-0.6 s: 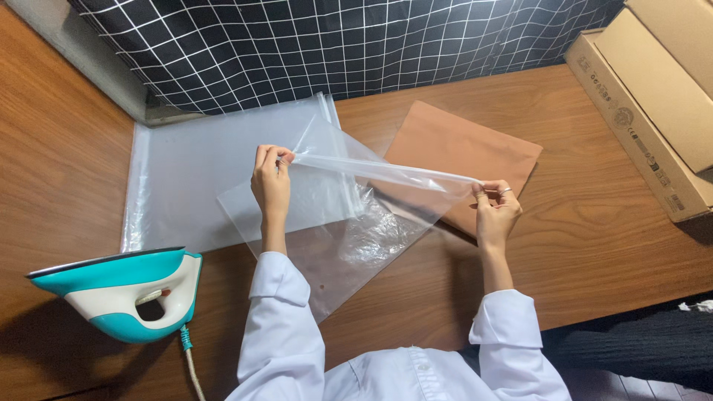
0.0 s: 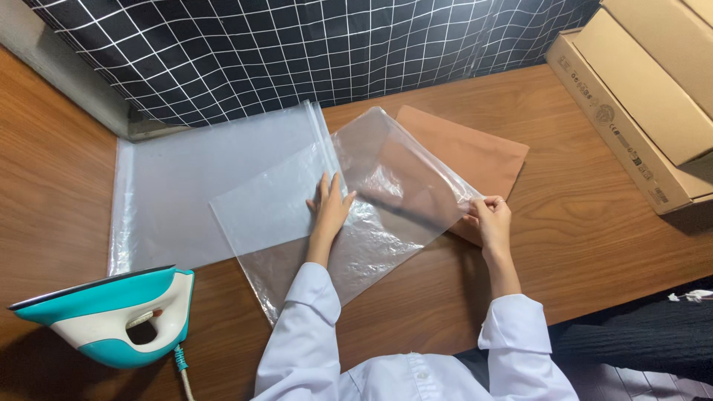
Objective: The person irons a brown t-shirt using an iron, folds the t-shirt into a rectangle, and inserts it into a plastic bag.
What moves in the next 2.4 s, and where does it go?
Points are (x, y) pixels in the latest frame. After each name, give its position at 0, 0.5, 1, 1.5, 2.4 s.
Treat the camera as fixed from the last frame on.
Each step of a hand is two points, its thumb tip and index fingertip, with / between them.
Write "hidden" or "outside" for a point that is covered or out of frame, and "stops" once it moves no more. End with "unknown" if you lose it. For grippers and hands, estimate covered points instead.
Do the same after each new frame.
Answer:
clear plastic zip bag: (340, 208) (321, 208) (296, 212) (290, 213) (288, 221)
left hand: (355, 193)/(338, 174) (324, 194)/(324, 179) (387, 185)/(372, 188) (363, 191)/(364, 199) (368, 188)/(367, 207)
right hand: (469, 200)/(476, 200) (424, 200)/(425, 199) (377, 231)/(380, 219) (361, 215)/(372, 181) (363, 212)/(373, 169)

